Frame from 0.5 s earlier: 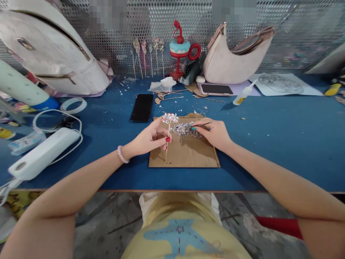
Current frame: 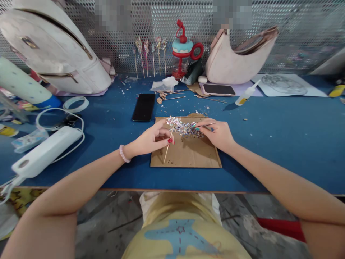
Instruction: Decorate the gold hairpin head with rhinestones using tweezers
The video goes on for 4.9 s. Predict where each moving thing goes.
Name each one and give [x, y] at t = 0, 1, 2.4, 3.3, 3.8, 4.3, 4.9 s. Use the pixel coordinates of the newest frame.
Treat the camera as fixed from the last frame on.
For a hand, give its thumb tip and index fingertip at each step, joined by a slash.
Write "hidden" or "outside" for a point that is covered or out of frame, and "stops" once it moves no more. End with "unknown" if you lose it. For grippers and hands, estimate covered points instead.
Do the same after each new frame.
metal tweezers: [204, 126] [200, 124] [200, 131] [198, 132] [198, 133] [199, 129] [197, 133]
left hand: [170, 143]/[173, 118] [170, 139]/[173, 122] [170, 140]/[172, 125] stops
right hand: [198, 127]/[194, 128] [195, 127]/[191, 129] [194, 131]/[191, 135] [194, 134]/[191, 136] [193, 135]/[191, 138] [195, 131]/[191, 132] [194, 134]/[191, 136]

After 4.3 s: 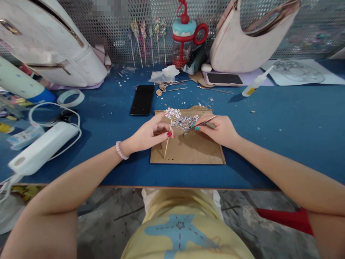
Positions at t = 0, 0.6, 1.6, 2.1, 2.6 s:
right hand: [197, 125]/[193, 127] [196, 129]/[193, 131] [195, 130]/[192, 131] [196, 129]/[193, 130] [199, 120]/[195, 120]

